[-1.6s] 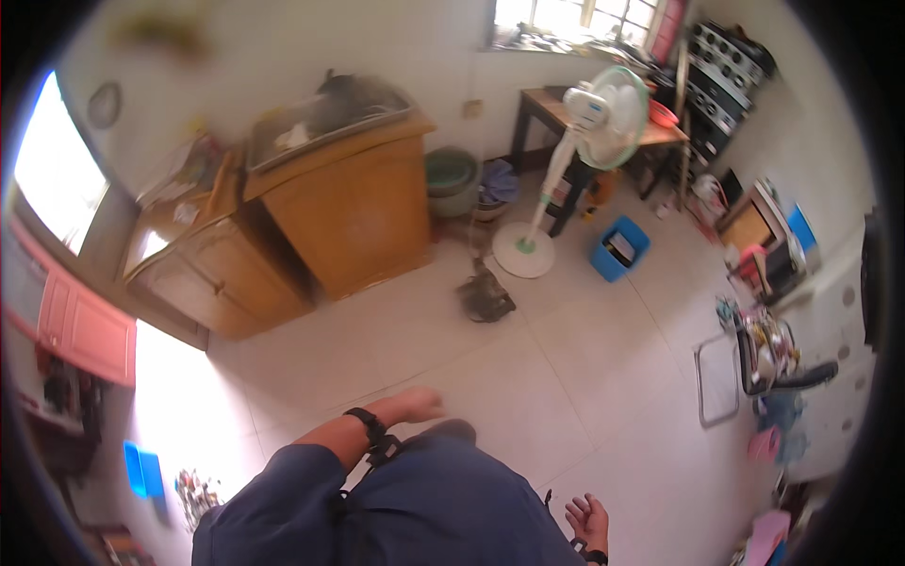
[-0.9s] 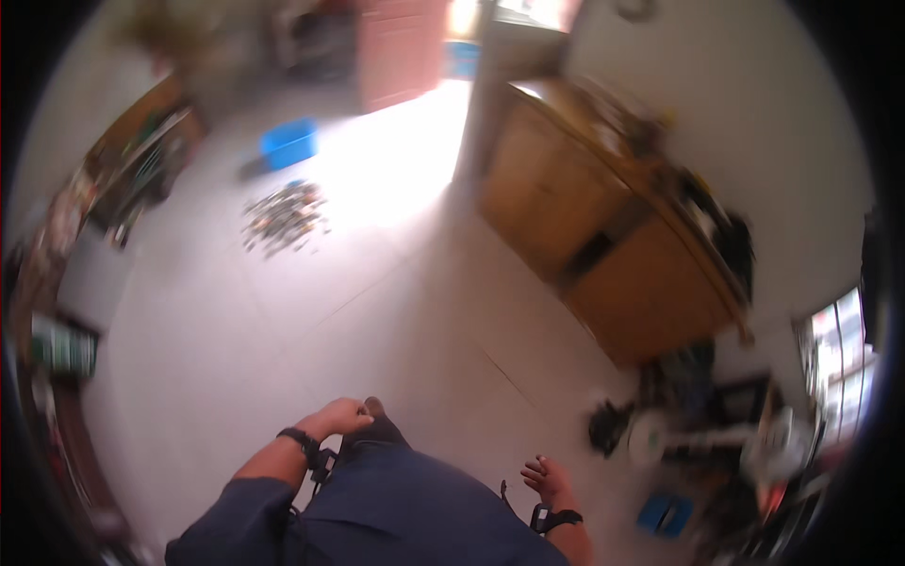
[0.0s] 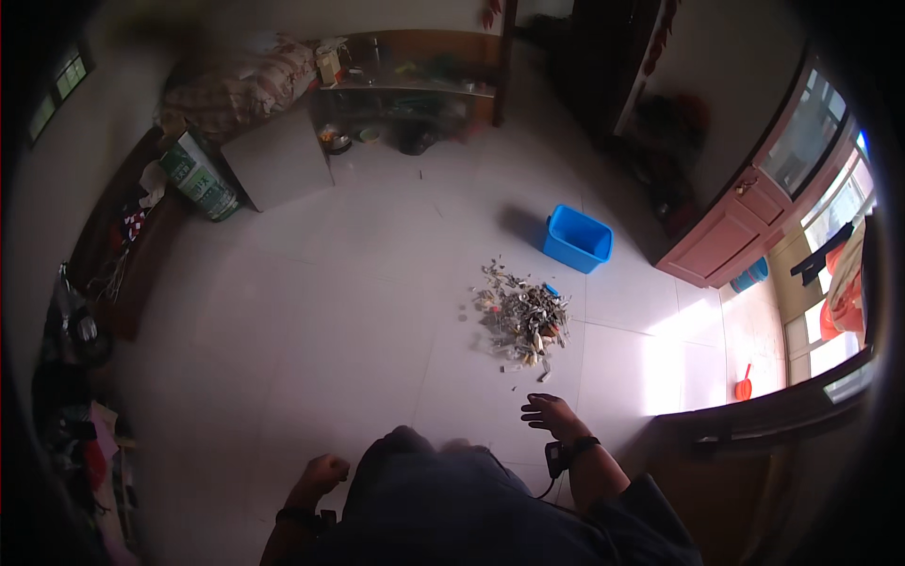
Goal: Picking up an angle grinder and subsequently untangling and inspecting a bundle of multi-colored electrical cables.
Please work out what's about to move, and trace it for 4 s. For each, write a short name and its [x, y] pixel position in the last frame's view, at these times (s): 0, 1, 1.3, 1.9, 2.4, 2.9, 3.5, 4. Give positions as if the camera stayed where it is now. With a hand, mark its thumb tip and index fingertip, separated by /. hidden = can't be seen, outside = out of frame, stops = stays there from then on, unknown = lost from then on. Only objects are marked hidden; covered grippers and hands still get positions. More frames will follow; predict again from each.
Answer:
left hand: [350, 466]/[345, 472] [347, 195]/[343, 208] [348, 163]/[344, 174] [359, 120]/[355, 127] [338, 139]/[334, 145] [338, 133]/[335, 136] [332, 157]/[328, 160] [305, 185]/[301, 188]
right hand: [533, 398]/[529, 399] [490, 167]/[489, 177] [465, 123]/[466, 133] [459, 121]/[461, 132] [447, 153]/[449, 165] [431, 166]/[432, 178] [414, 220]/[411, 230] [348, 263]/[346, 275]

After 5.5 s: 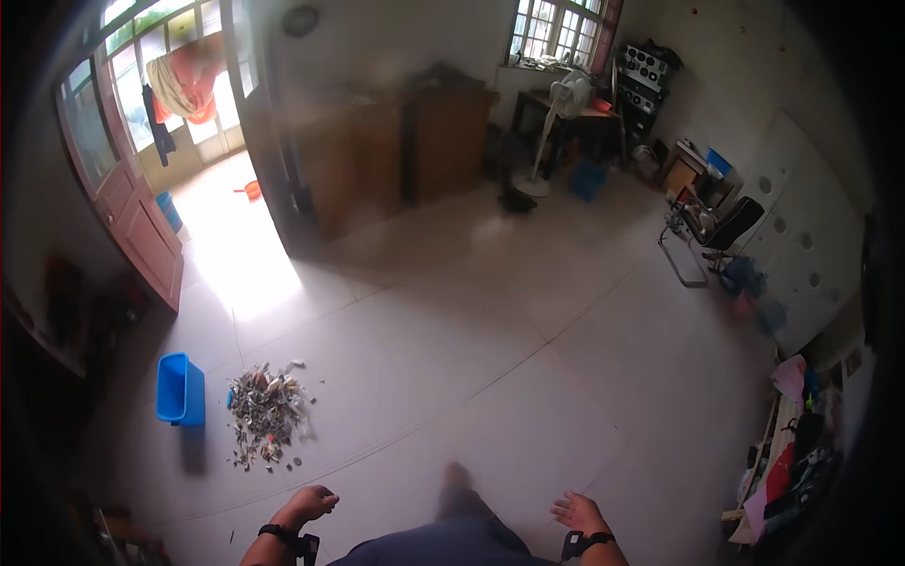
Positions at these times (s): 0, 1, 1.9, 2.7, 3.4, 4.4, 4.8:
green angle grinder with cord: hidden hidden [459, 77] [459, 82] [474, 53] [417, 86] [374, 127]
left hand: [336, 497]/[333, 501] [409, 221]/[402, 230] [411, 157]/[410, 163] [423, 147]/[424, 151] [420, 145]/[420, 148] [429, 84]/[418, 89] [386, 121]/[373, 127]
right hand: [568, 492]/[563, 494] [556, 193]/[554, 202] [469, 78]/[476, 80] [461, 90]/[464, 89] [478, 65]/[479, 63] [437, 93]/[422, 86] [403, 125]/[376, 124]

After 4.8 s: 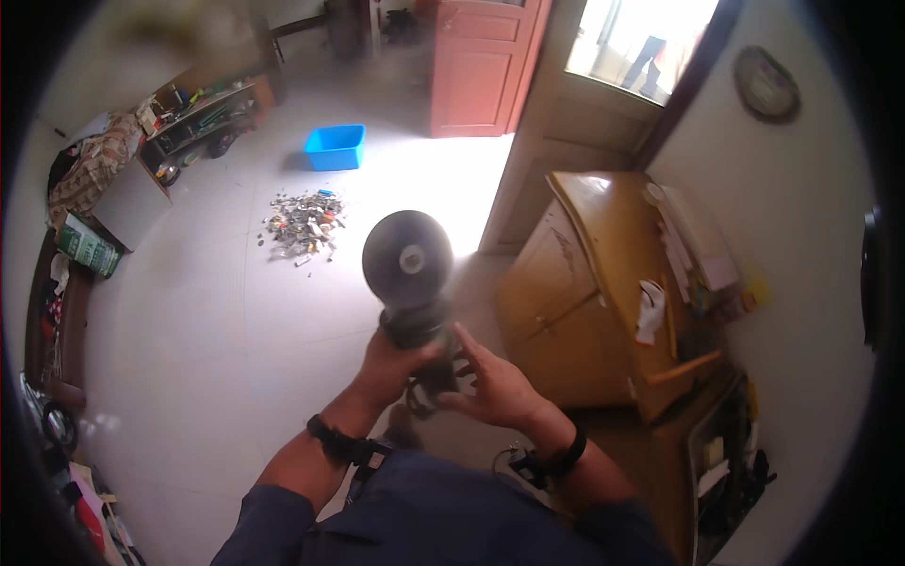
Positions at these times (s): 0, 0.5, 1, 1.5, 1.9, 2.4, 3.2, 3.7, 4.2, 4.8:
green angle grinder with cord: [417, 314] [292, 272] [283, 234] [366, 112] [427, 85] [502, 86] [619, 94] [681, 145] [725, 198] [773, 287]
left hand: [439, 347]/[435, 316] [299, 305]/[276, 288] [289, 260]/[261, 262] [355, 122]/[350, 113] [417, 88]/[414, 82] [497, 85]/[492, 83] [620, 94]/[618, 96] [676, 137]/[678, 139] [722, 187]/[725, 192] [771, 276]/[772, 282]
right hand: [451, 397]/[468, 329] [494, 311]/[503, 306] [447, 194]/[455, 199] [488, 149]/[491, 161] [532, 144]/[531, 155] [587, 138]/[585, 148] [662, 157]/[659, 165] [682, 184]/[678, 190] [708, 238]/[704, 244] [752, 305]/[745, 310]

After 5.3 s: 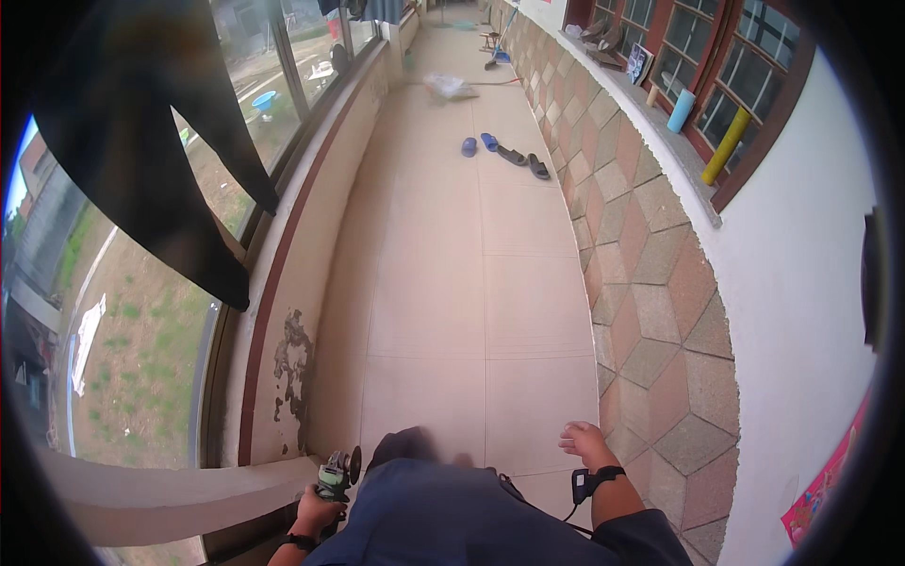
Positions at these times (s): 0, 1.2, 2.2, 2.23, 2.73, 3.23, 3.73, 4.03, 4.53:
green angle grinder with cord: [335, 478] [371, 165] [406, 70] [408, 71] [443, 42] [450, 40] [446, 29] [440, 24] [437, 27]
left hand: [344, 508]/[318, 489] [380, 167]/[363, 173] [409, 69]/[399, 72] [410, 69]/[401, 73] [443, 42]/[436, 43] [453, 37]/[444, 40] [449, 27]/[442, 29] [443, 24]/[435, 25] [441, 24]/[433, 27]
right hand: [568, 430]/[566, 429] [513, 130]/[514, 137] [498, 72]/[499, 78] [499, 71]/[500, 76] [510, 53]/[511, 58] [516, 43]/[517, 46] [499, 30]/[499, 33] [487, 26]/[488, 28] [481, 19]/[481, 21]

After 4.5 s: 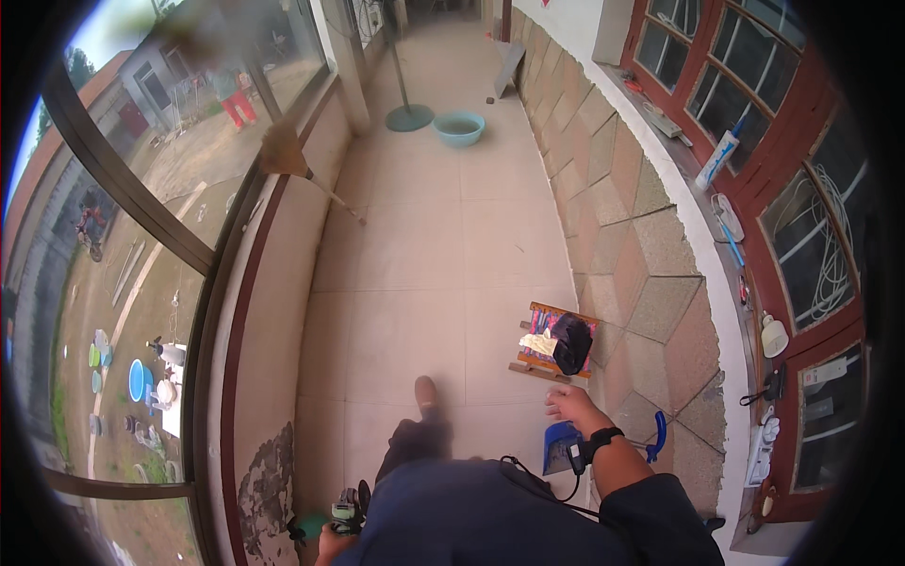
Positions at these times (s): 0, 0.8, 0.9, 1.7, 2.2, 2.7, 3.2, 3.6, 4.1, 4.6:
green angle grinder with cord: [346, 514] [390, 200] [392, 196] [446, 78] [456, 62] [445, 48] [427, 11] outside [427, 1] [424, 18]
left hand: [358, 534]/[331, 527] [392, 210]/[373, 207] [394, 205]/[375, 203] [447, 80]/[437, 81] [463, 60]/[452, 65] [451, 46]/[440, 52] [435, 11]/[423, 13] outside outside outside
right hand: [550, 397]/[548, 397] [569, 204]/[568, 212] [569, 196]/[569, 204] [533, 70]/[534, 75] [513, 41]/[513, 45] [485, 27]/[485, 31] [442, 13]/[436, 18] outside/[421, 2] [426, 2]/[425, 2] [425, 17]/[426, 19]

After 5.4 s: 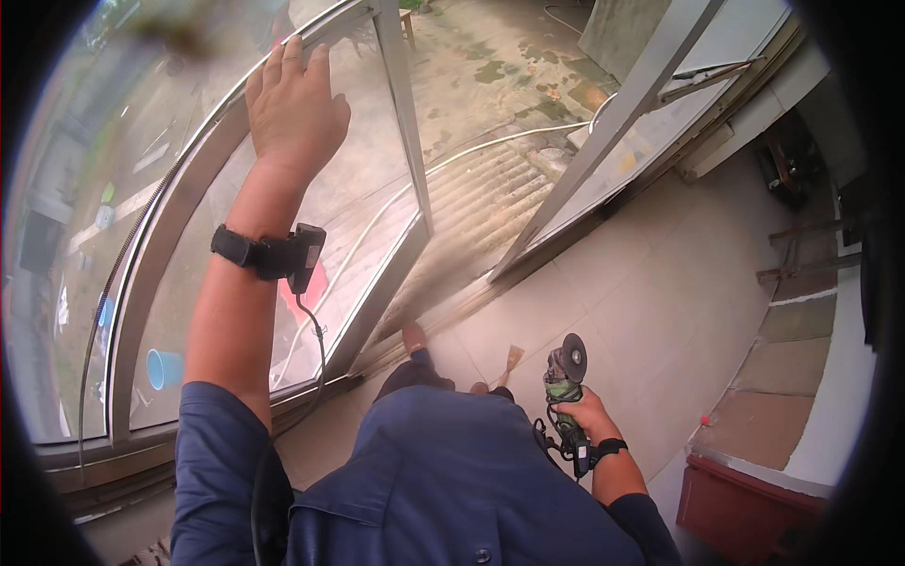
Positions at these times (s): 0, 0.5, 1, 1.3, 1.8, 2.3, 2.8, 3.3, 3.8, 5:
green angle grinder with cord: [564, 385] [475, 266] [450, 161] [472, 146] [490, 126] [469, 96] [428, 86] [411, 85] [406, 87] [425, 87]
aluminium-framed screen door: [290, 191] [241, 182] [207, 177] [201, 176] [197, 187] [181, 255] [286, 228] [337, 251] [383, 319] [370, 318]
right hand: [555, 407]/[559, 394] [472, 290]/[479, 275] [445, 177]/[447, 171] [465, 159]/[467, 155] [482, 132]/[486, 133] [466, 100]/[470, 100] [430, 90]/[430, 91] [417, 87]/[414, 89] [414, 88]/[412, 90] [433, 89]/[431, 91]

